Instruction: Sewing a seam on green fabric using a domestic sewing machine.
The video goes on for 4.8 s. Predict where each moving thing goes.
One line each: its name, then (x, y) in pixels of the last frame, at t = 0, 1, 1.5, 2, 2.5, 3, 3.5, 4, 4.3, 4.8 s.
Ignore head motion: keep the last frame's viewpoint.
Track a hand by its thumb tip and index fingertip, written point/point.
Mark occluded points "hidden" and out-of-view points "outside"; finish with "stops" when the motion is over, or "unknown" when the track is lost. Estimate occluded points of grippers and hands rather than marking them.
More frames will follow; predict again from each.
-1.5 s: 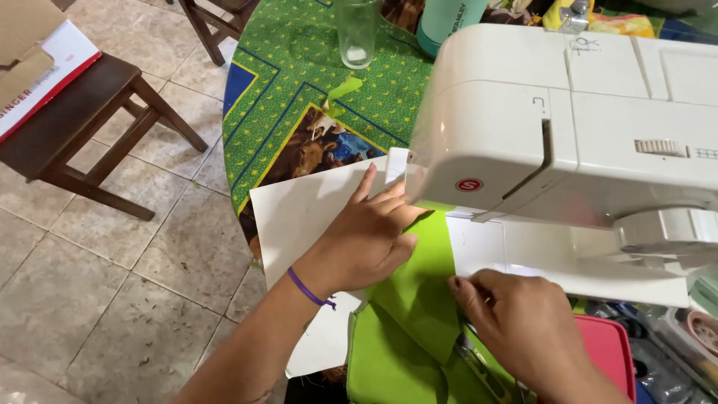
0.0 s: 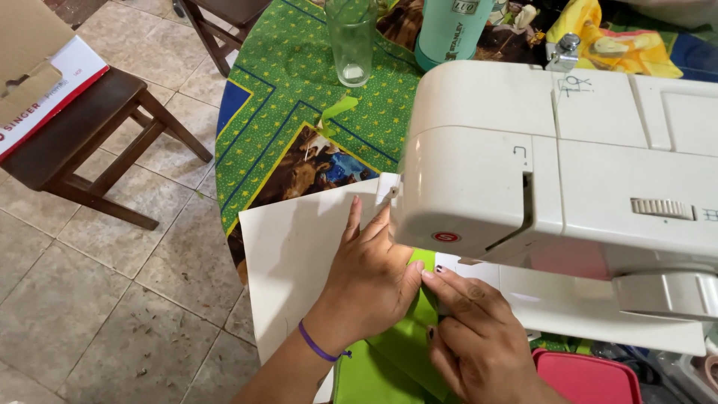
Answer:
lime green fabric piece: (413, 314) (416, 307) (416, 307) (416, 312) (417, 309) (422, 306) (413, 282) (411, 286) (414, 285) (419, 272)
left hand: (417, 264)/(397, 271) (416, 257)/(401, 271) (416, 257)/(397, 275) (419, 259)/(396, 278) (417, 258)/(399, 275) (416, 267)/(396, 285) (417, 282)/(401, 285) (420, 280)/(408, 288) (421, 281)/(412, 290) (415, 286)/(400, 288)
right hand: (431, 329)/(442, 339) (433, 322)/(444, 335) (433, 325)/(444, 335) (430, 327)/(443, 337) (432, 323)/(446, 338) (444, 316)/(454, 342) (442, 317)/(454, 338) (434, 326)/(452, 338) (438, 324)/(445, 332) (441, 305)/(474, 327)

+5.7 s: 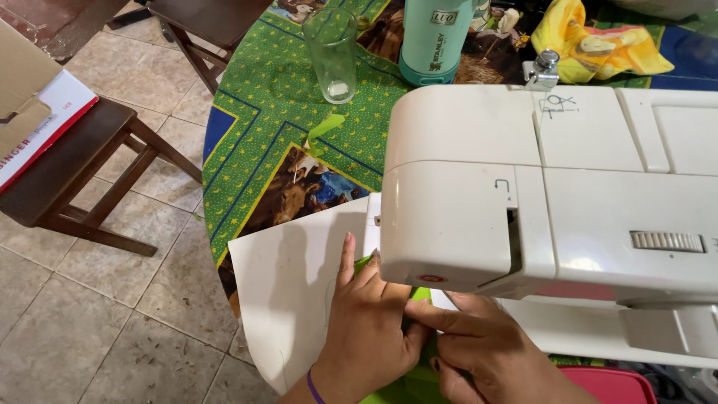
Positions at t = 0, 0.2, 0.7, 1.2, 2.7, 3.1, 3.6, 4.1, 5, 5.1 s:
lime green fabric piece: (415, 299) (416, 299) (416, 298) (416, 298) (406, 307) (402, 306) (399, 302) (399, 308) (405, 315) (406, 315)
left hand: (416, 311)/(396, 318) (417, 310)/(396, 319) (417, 311)/(399, 319) (416, 312)/(398, 320) (422, 307)/(406, 296) (419, 297)/(403, 228) (416, 293)/(403, 222) (410, 289)/(403, 231) (402, 289)/(384, 269) (402, 289)/(383, 268)
right hand: (441, 337)/(476, 360) (449, 339)/(474, 358) (450, 335)/(473, 359) (439, 334)/(468, 357) (441, 344)/(431, 345) (439, 345)/(443, 348) (441, 343)/(460, 353) stops

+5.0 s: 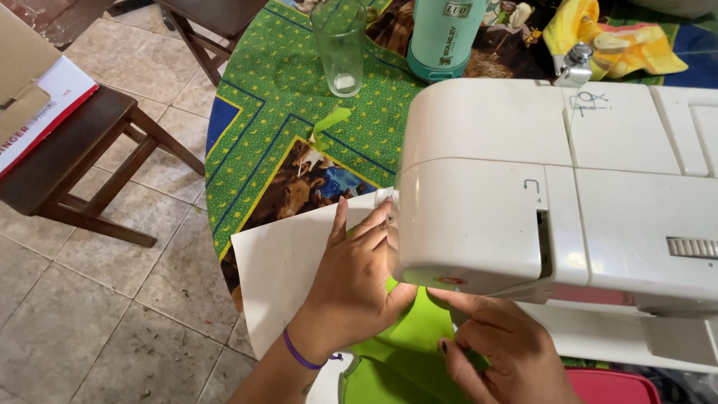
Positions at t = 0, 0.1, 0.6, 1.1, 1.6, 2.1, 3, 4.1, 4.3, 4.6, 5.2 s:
lime green fabric piece: (413, 314) (413, 314) (408, 309) (408, 307) (410, 306) (420, 308) (416, 304) (413, 297) (413, 296) (414, 297) (423, 306)
left hand: (409, 288)/(391, 267) (409, 288)/(390, 266) (409, 280)/(389, 263) (402, 269)/(392, 247) (392, 284)/(386, 265) (417, 287)/(396, 297) (410, 277)/(412, 251) (402, 281)/(380, 270) (398, 280)/(376, 275) (414, 291)/(423, 241) (423, 291)/(402, 295)
right hand: (446, 340)/(467, 355) (446, 340)/(469, 357) (445, 340)/(465, 357) (445, 341)/(467, 357) (446, 342)/(461, 356) (447, 343)/(460, 355) (443, 347)/(456, 354) (442, 348)/(453, 355) (441, 348)/(451, 354) (438, 347)/(447, 353) (440, 344)/(447, 350)

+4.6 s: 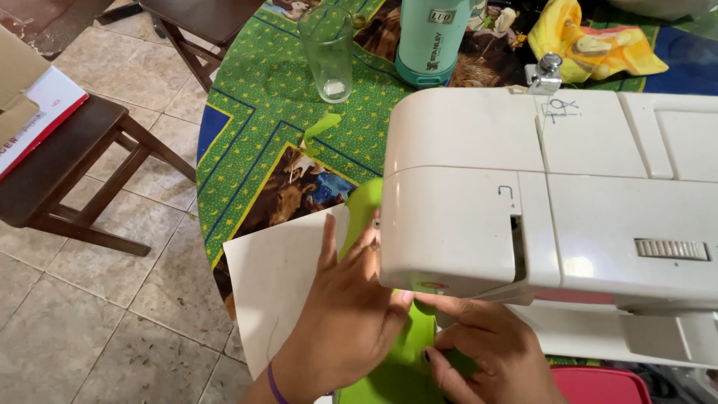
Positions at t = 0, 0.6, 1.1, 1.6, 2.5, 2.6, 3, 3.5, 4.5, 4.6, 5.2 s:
lime green fabric piece: (404, 301) (413, 309) (412, 303) (411, 301) (407, 300) (407, 301) (395, 286) (370, 268) (373, 261) stops
left hand: (404, 294)/(412, 245) (413, 295)/(393, 299) (410, 290)/(391, 292) (410, 287)/(398, 267) (398, 282)/(381, 298) (401, 282)/(382, 297) (402, 284)/(380, 232) (412, 360)/(411, 324) (403, 284)/(387, 270) (399, 283)/(389, 265) (399, 283)/(383, 273)
right hand: (428, 349)/(438, 355) (430, 346)/(437, 352) (430, 340)/(440, 345) (432, 336)/(438, 340) (430, 328)/(435, 337) (432, 328)/(434, 331) (433, 325)/(439, 329) (451, 328)/(438, 319) (437, 332)/(422, 325) stops

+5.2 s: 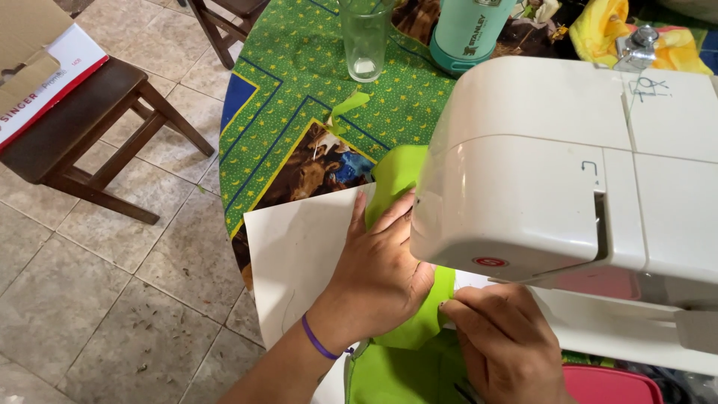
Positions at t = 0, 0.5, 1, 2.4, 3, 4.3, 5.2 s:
lime green fabric piece: (401, 241) (401, 241) (401, 240) (400, 239) (394, 231) (391, 224) (385, 212)
left hand: (425, 265)/(407, 255) (424, 265)/(413, 240) (422, 262)/(416, 214) (423, 256)/(413, 235) (427, 268)/(418, 236) (455, 254)/(443, 218) (447, 263)/(425, 240)
right hand: (461, 315)/(446, 308) (461, 313)/(444, 308) (464, 310)/(443, 303) (469, 293)/(445, 289) (466, 292)/(445, 280) (461, 295)/(451, 273) (456, 291)/(449, 277)

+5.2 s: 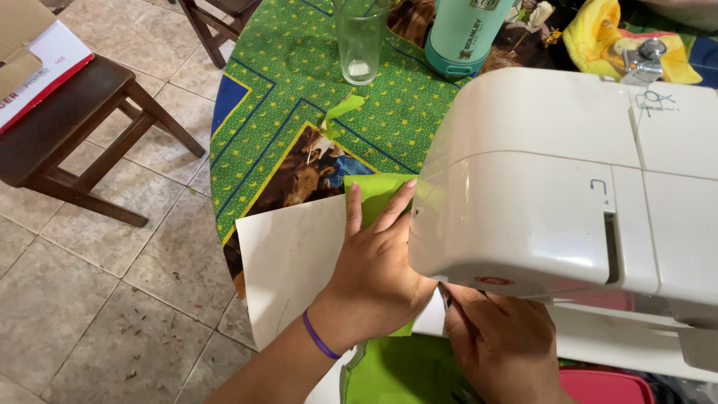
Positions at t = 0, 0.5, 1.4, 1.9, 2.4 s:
left hand: (445, 272)/(422, 248) (441, 268)/(417, 242) (445, 267)/(429, 250) (439, 263)/(432, 229) (448, 266)/(425, 223)

